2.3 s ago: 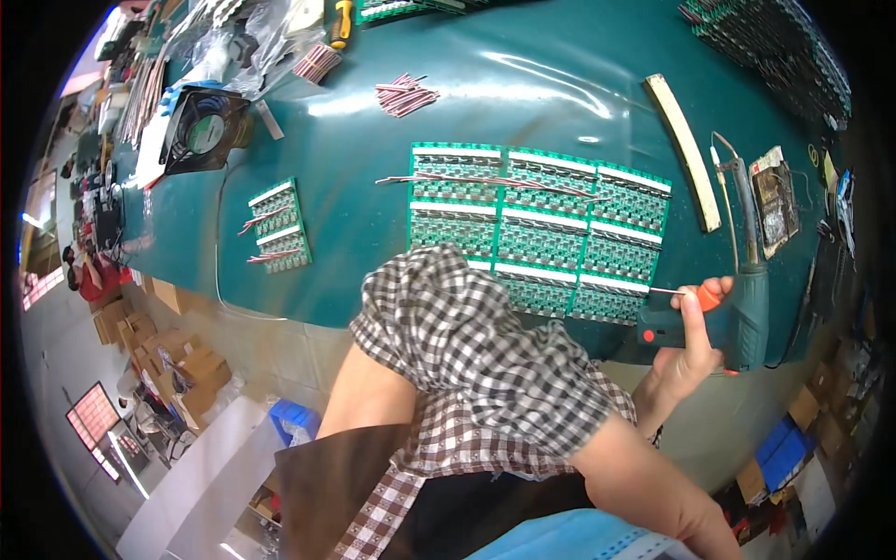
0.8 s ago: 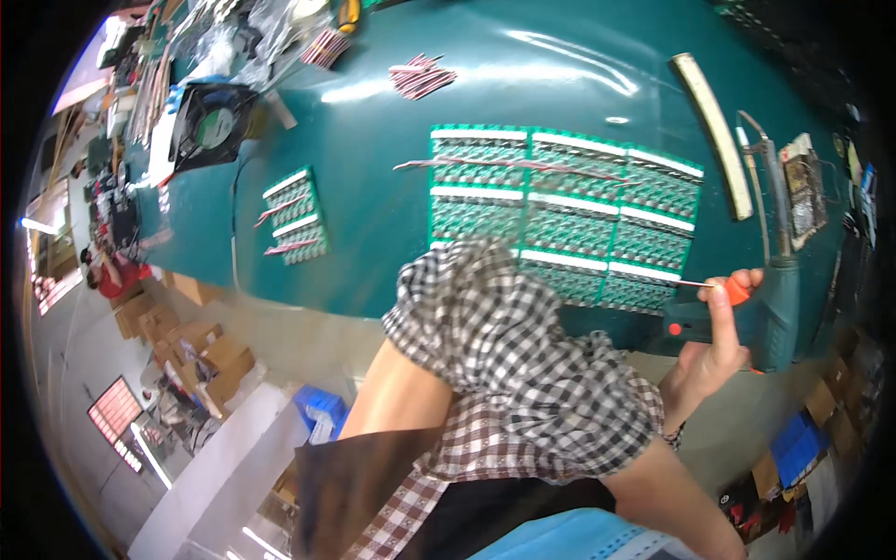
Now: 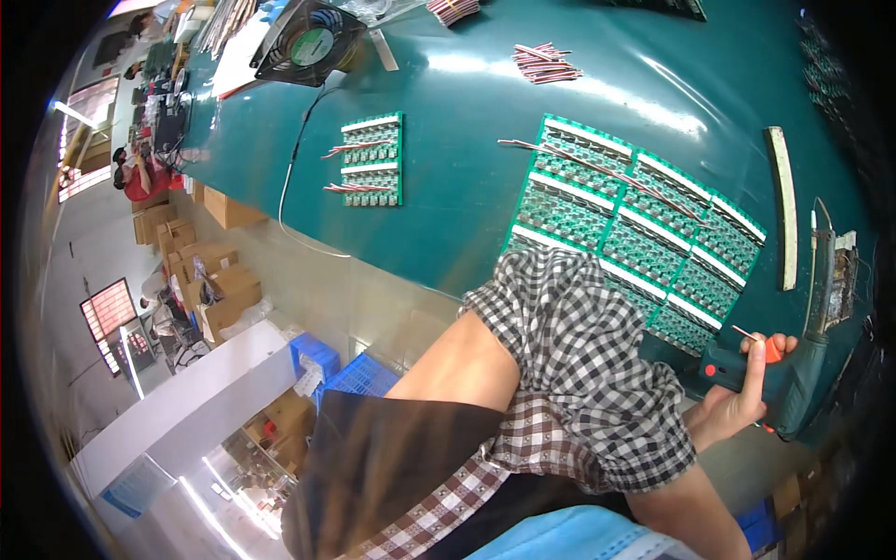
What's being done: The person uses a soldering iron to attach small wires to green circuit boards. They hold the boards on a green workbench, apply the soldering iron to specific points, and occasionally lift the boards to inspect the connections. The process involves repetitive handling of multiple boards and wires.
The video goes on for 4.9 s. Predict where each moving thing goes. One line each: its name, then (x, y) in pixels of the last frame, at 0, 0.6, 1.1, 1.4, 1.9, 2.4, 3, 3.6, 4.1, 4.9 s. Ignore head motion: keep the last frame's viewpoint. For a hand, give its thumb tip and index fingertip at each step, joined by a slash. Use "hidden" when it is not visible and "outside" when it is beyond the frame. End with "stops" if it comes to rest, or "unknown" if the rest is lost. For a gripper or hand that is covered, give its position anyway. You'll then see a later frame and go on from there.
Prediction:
teal soldering gun with orange trigger: (804, 367) (805, 371) (802, 353) (794, 349) (801, 373) (785, 379) (773, 380) (767, 381) stops
short red and white wire: (746, 335) (746, 338) (727, 319) (717, 309) (712, 236) stops
left hand: outside outside (729, 334)/(754, 314) (726, 318)/(729, 310) (716, 236)/(717, 232) (713, 232)/(715, 229) stops
right hand: (761, 344)/(790, 336) (758, 346)/(787, 340) (752, 334)/(782, 327) (741, 328)/(775, 319) (790, 392)/(789, 353) (776, 396)/(770, 365) (760, 395)/(756, 367) (750, 393)/(749, 368) (745, 388)/(746, 367) (730, 387)/(745, 368)

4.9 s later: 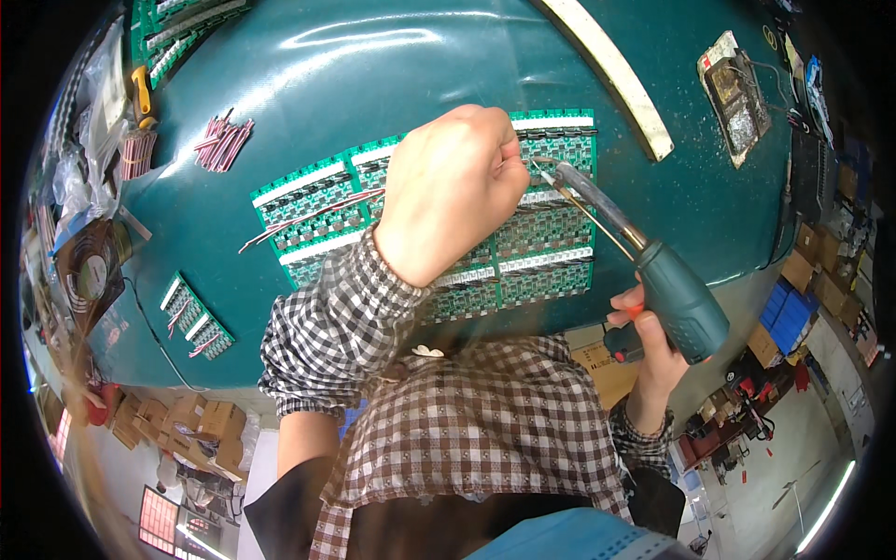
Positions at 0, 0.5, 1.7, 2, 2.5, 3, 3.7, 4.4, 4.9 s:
right hand: (633, 315)/(644, 278) (640, 312)/(645, 274) (631, 314)/(642, 283) (634, 314)/(645, 279) (640, 316)/(644, 278) (633, 318)/(640, 291) (627, 316)/(633, 298) (624, 314)/(630, 299) (640, 315)/(643, 282)

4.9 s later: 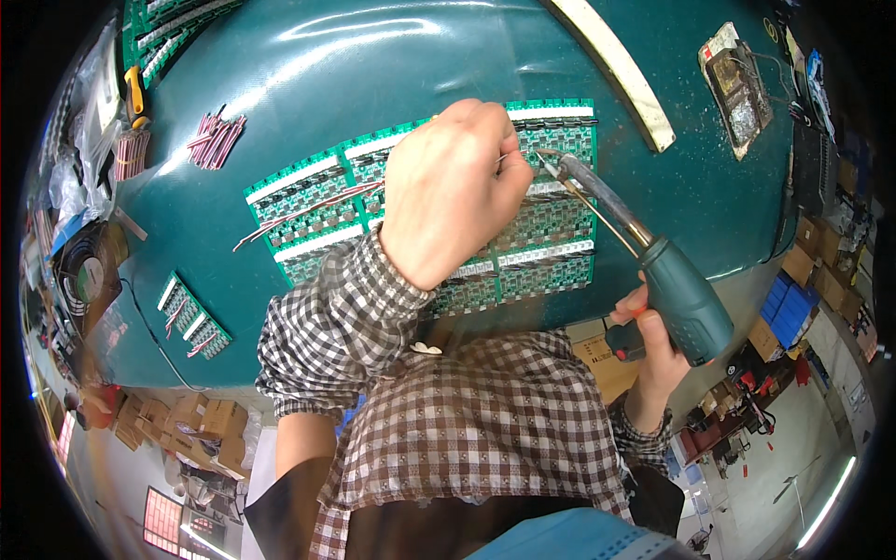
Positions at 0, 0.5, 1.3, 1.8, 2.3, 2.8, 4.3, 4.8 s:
teal soldering gun with orange trigger: (676, 279) (676, 279) (672, 277) (672, 277) (669, 277) (674, 279) (722, 235) (727, 240)
pile of short red and white wires: (216, 140) (216, 140) (216, 140) (216, 140) (216, 140) (216, 140) (220, 141) (308, 66)
left hand: (502, 152)/(497, 150) (503, 158)/(497, 152) (505, 156)/(500, 152) (508, 158)/(504, 153) (511, 157)/(504, 153) (510, 156)/(503, 151) (230, 149)/(206, 141) (311, 77)/(303, 51)
right hand: (643, 309)/(645, 276) (647, 312)/(645, 270) (640, 309)/(643, 271) (641, 308)/(642, 270) (628, 310)/(633, 294) (642, 312)/(647, 271) (732, 262)/(696, 223) (731, 263)/(702, 227)

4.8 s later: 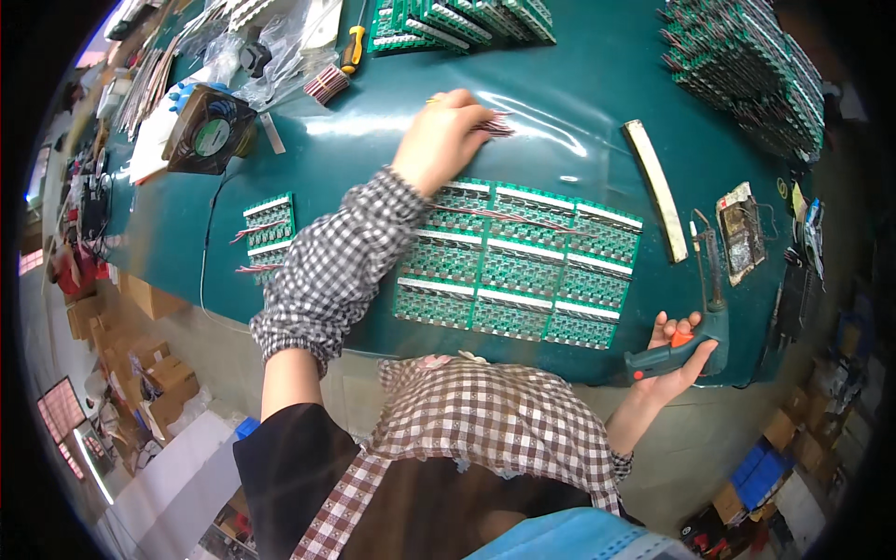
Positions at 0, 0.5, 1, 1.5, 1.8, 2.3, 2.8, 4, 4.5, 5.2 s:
teal soldering gun with orange trigger: (713, 328) (719, 338) (724, 321) (703, 281) (700, 285) (708, 292) (696, 297) (715, 345) (705, 348) (693, 343)
pile of short red and white wires: (490, 125) (550, 134) stops
short red and white wire: hidden hidden (608, 226) (629, 296) (629, 301) (636, 296) (631, 296) (590, 244) (582, 229) (593, 237)
left hand: (487, 132)/(490, 114) (539, 120)/(538, 115) (607, 236)/(610, 222) (620, 304)/(620, 271) (618, 308)/(621, 275) (627, 300)/(628, 291) (623, 300)/(621, 296) (592, 240)/(591, 236) (589, 229)/(587, 225) (594, 238)/(591, 232)
right hand: (713, 345)/(695, 318) (720, 358)/(703, 329) (722, 351)/(700, 307) (639, 297)/(673, 266) (639, 297)/(673, 270) (649, 297)/(681, 277) (636, 303)/(670, 282) (710, 363)/(691, 335) (696, 362)/(687, 338) (681, 357)/(670, 341)

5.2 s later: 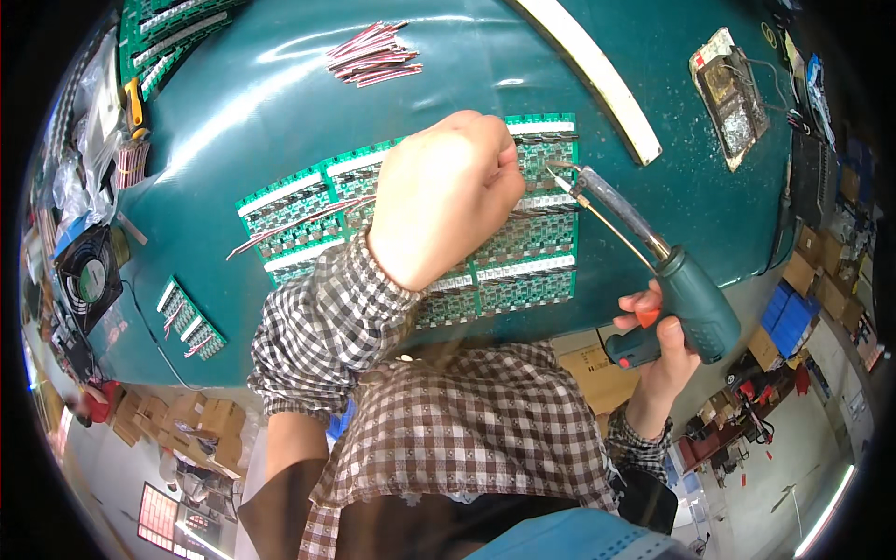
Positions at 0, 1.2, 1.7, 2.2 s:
teal soldering gun with orange trigger: (687, 286) (669, 290) (665, 292) (663, 293)
right hand: (670, 317)/(656, 277) (624, 321)/(634, 289) (619, 326)/(632, 291) (610, 325)/(631, 290)

